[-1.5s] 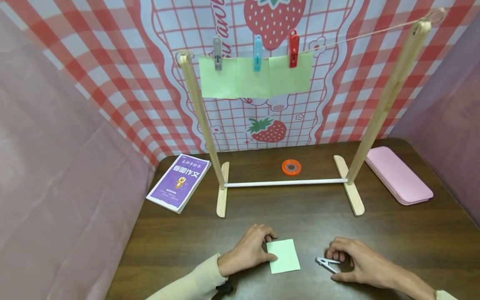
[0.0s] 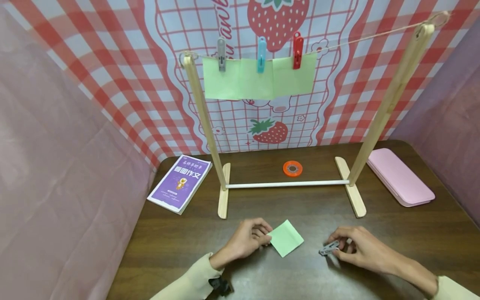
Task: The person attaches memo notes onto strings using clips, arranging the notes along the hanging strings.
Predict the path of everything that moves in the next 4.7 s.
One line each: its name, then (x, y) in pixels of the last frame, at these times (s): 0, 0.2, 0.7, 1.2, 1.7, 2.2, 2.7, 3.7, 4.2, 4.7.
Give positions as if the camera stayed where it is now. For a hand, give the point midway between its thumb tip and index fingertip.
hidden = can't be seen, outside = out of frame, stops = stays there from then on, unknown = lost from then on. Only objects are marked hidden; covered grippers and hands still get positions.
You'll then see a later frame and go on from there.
light green memo note: (286, 238) (285, 228) (282, 205) (289, 186) (296, 164) (302, 130) (319, 99) (331, 71) stops
gray plastic clip: (329, 247) (330, 240) (334, 207) (340, 171) (343, 134) (348, 92) (350, 53) (333, 32) (331, 41) (335, 44)
left hand: (271, 236) (271, 228) (268, 208) (275, 190) (278, 169) (285, 139) (298, 114) (310, 92) stops
right hand: (329, 247) (330, 240) (335, 209) (337, 169) (342, 132) (350, 88) (352, 44) (334, 7) (329, 24) (332, 31)

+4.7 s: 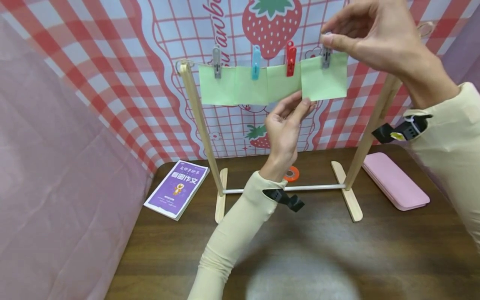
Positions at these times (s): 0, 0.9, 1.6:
left hand: (305, 97) (303, 101) (282, 138)
right hand: (324, 40) (330, 29) (346, 65)

